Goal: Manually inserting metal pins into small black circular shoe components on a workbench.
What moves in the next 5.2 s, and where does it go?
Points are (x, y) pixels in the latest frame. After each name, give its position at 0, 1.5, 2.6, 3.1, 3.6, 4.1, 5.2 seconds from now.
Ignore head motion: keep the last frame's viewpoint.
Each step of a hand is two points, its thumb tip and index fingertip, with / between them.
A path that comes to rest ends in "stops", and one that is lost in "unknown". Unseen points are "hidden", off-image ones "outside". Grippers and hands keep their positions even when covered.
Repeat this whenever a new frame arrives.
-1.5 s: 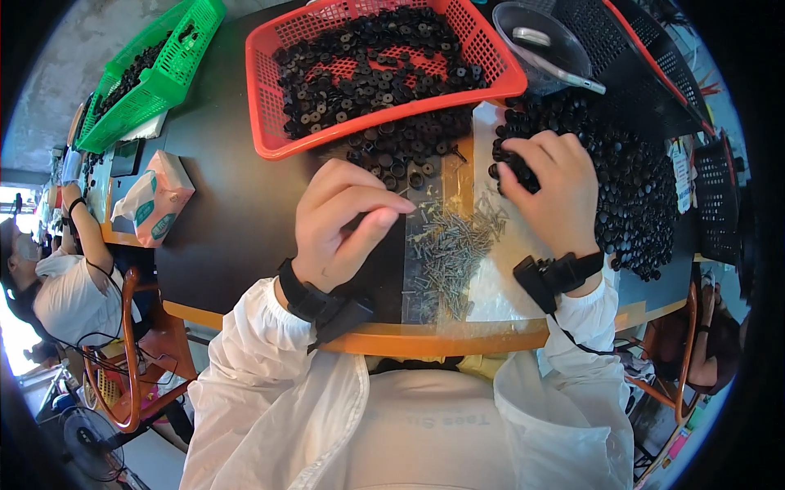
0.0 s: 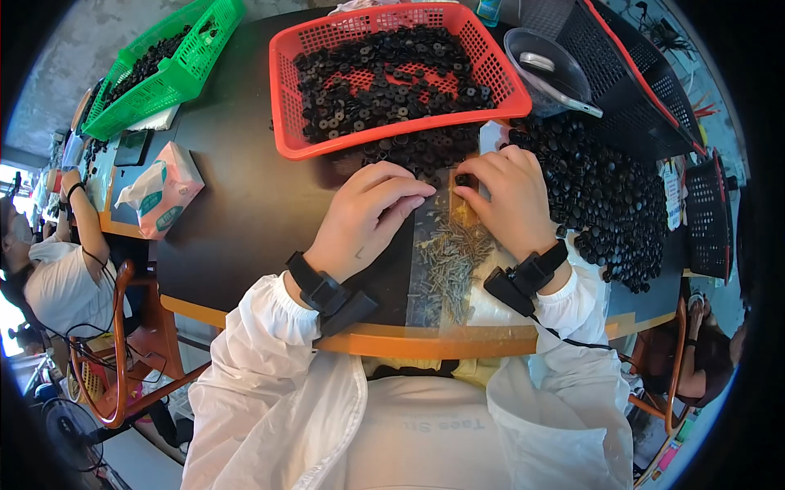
small black plastic disc: hidden hidden (475, 189) (482, 225) (483, 227) (486, 225) (486, 216)
left hand: (414, 203)/(428, 190) (408, 194)/(419, 174) (427, 176)/(432, 159) (467, 222)/(471, 211) (466, 226)/(471, 216) (462, 227)/(476, 219) (389, 218)/(392, 195)
right hand: (462, 194)/(468, 174) (452, 171)/(458, 153) (477, 201)/(478, 174) (478, 239)/(492, 206) (478, 243)/(490, 208) (483, 243)/(489, 211) (493, 224)/(485, 206)

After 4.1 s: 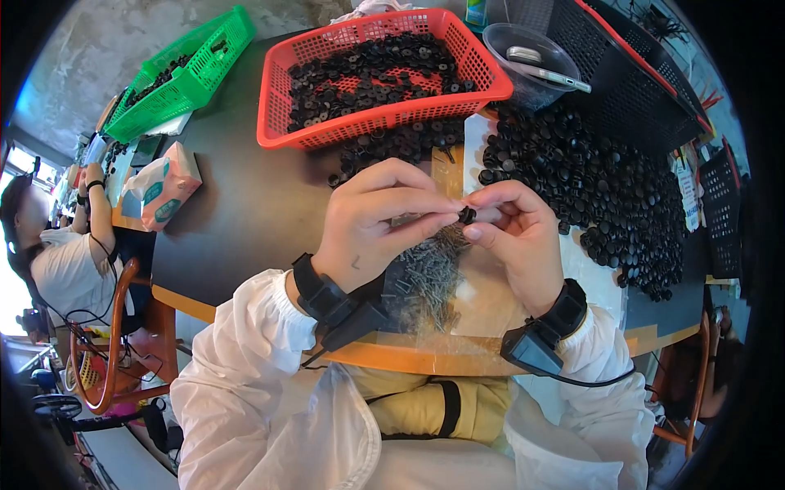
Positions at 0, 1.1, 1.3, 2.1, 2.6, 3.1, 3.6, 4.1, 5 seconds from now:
small black plastic disc: (467, 216) (468, 206) (456, 219) (443, 232) (445, 238) (443, 240) (446, 240) (445, 239) hidden
black round plastic cap: hidden (363, 201) (421, 219) (428, 234) (430, 237) (429, 237) (432, 237) (432, 236) (433, 257)
left hand: (440, 218)/(452, 205) (368, 214)/(370, 189) (416, 236)/(429, 207) (425, 253)/(423, 217) (425, 258)/(420, 219) (427, 254)/(418, 216) (430, 254)/(422, 220) (428, 253)/(420, 218) (437, 289)/(434, 241)
right hand: (465, 236)/(469, 199) (475, 214)/(466, 196) (463, 233)/(457, 203) (448, 247)/(442, 220) (444, 255)/(444, 227) (449, 255)/(442, 224) (449, 258)/(459, 214) (450, 257)/(458, 211) (444, 269)/(427, 248)

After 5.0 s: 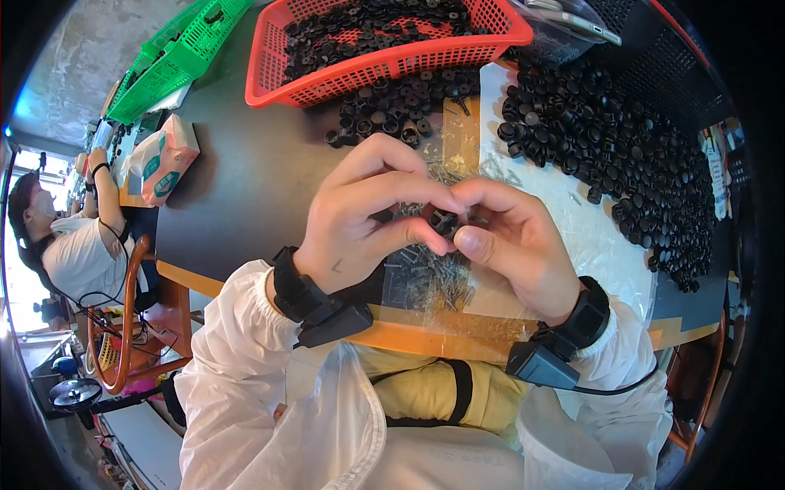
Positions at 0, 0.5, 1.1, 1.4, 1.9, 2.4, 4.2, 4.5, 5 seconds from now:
black round plastic cap: (443, 222) (465, 231) hidden hidden hidden hidden hidden hidden hidden
small black plastic disc: hidden hidden hidden hidden (434, 141) (430, 145) (429, 159) stops
black round plastic cap: hidden (351, 160) hidden hidden hidden hidden (407, 159) (394, 158) (397, 162)
thin metal pin: hidden hidden hidden hidden hidden (413, 146) hidden (425, 159) (419, 161)
left hand: (448, 260)/(445, 203) (460, 235)/(475, 212) (359, 153)/(340, 140) (386, 177)/(373, 141) (390, 157)/(386, 147) (399, 157)/(395, 142) (404, 174)/(403, 150) (396, 167)/(400, 140) (393, 173)/(397, 145)
right hand: (456, 237)/(436, 210) (460, 245)/(450, 211) (587, 124)/(579, 84) (468, 158)/(437, 122) (453, 155)/(445, 131) (440, 161)/(434, 134) (436, 174)/(434, 144) (436, 175)/(442, 146) (437, 178)/(439, 151)

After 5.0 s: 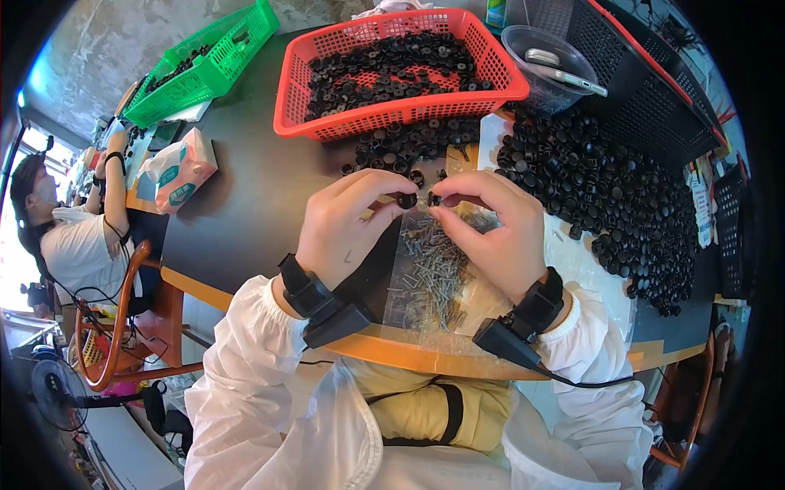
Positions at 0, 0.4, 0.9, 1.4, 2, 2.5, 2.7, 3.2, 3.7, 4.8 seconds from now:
black round plastic cap: (407, 200) (416, 203) (417, 204) (416, 204) (421, 211) (421, 212) (424, 224) (432, 250) (432, 259) (443, 264)
left hand: (400, 209)/(407, 185) (412, 214)/(412, 188) (410, 218)/(411, 188) (414, 215)/(413, 186) (416, 222)/(418, 192) (420, 230)/(414, 197) (415, 232)/(424, 202) (417, 238)/(434, 238) (415, 257)/(435, 240) (439, 286)/(444, 213)
right hand: (439, 215)/(442, 192) (435, 218)/(436, 195) (438, 217)/(438, 195) (439, 217)/(438, 197) (437, 225)/(439, 198) (440, 227)/(436, 201) (431, 232)/(426, 196) (436, 268)/(423, 241) (434, 284)/(417, 248) (430, 307)/(441, 270)

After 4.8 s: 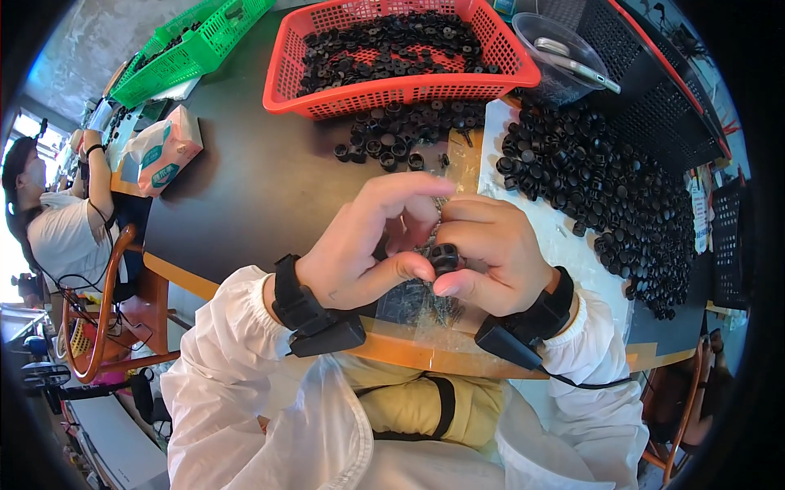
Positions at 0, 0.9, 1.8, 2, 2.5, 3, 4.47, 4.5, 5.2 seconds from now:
black round plastic cap: (444, 257) (449, 259) (451, 264) (451, 257) (502, 188) hidden hidden hidden hidden
small black plastic disc: hidden hidden hidden hidden hidden hidden (463, 167) (462, 168) (453, 181)
left hand: (439, 281)/(448, 201) (431, 305)/(411, 238) (443, 318)/(430, 248) (443, 307)/(427, 245) (436, 258)/(411, 231) (419, 257)/(435, 231) (399, 222)/(402, 212) (400, 220)/(403, 209) (387, 230)/(391, 222)
right hand: (428, 304)/(440, 263) (425, 285)/(469, 256) (423, 270)/(460, 255) (428, 274)/(461, 247) (490, 196)/(500, 181) (493, 143)/(485, 108) (469, 177)/(463, 155) (467, 178)/(461, 156) (456, 196)/(454, 171)

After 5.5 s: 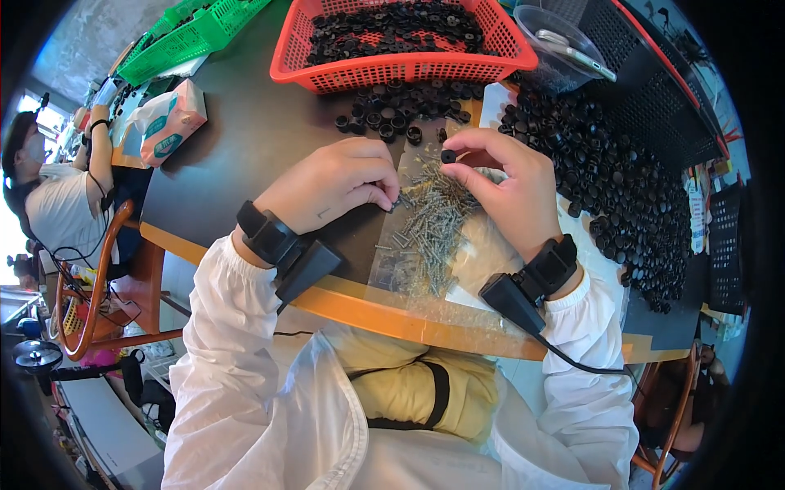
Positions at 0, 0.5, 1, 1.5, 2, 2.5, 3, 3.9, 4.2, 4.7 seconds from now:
small black plastic disc: (449, 156) (441, 162) (431, 176) (431, 174) (462, 149) (452, 151) (451, 150) (429, 179) stops
black round plastic cap: hidden hidden hidden hidden hidden hidden (386, 135) (414, 176) stops
thin metal pin: (397, 201) (429, 164) (436, 158) (444, 152) (451, 147) (442, 149) (441, 149) hidden hidden hidden
left hand: (382, 200)/(384, 195) (399, 175)/(413, 157) (413, 182)/(414, 167) (406, 183)/(413, 168) (383, 143)/(366, 125) (379, 143)/(371, 122) (389, 154)/(385, 126) (416, 191)/(420, 159) (417, 200)/(420, 144) (415, 202)/(418, 137)
right hand: (450, 171)/(452, 145) (445, 175)/(439, 143) (427, 190)/(429, 161) (429, 192)/(421, 164) (461, 159)/(464, 141) (451, 163)/(452, 141) (449, 162)/(453, 145) (428, 192)/(433, 172) (428, 191)/(432, 172) (427, 193)/(430, 164)

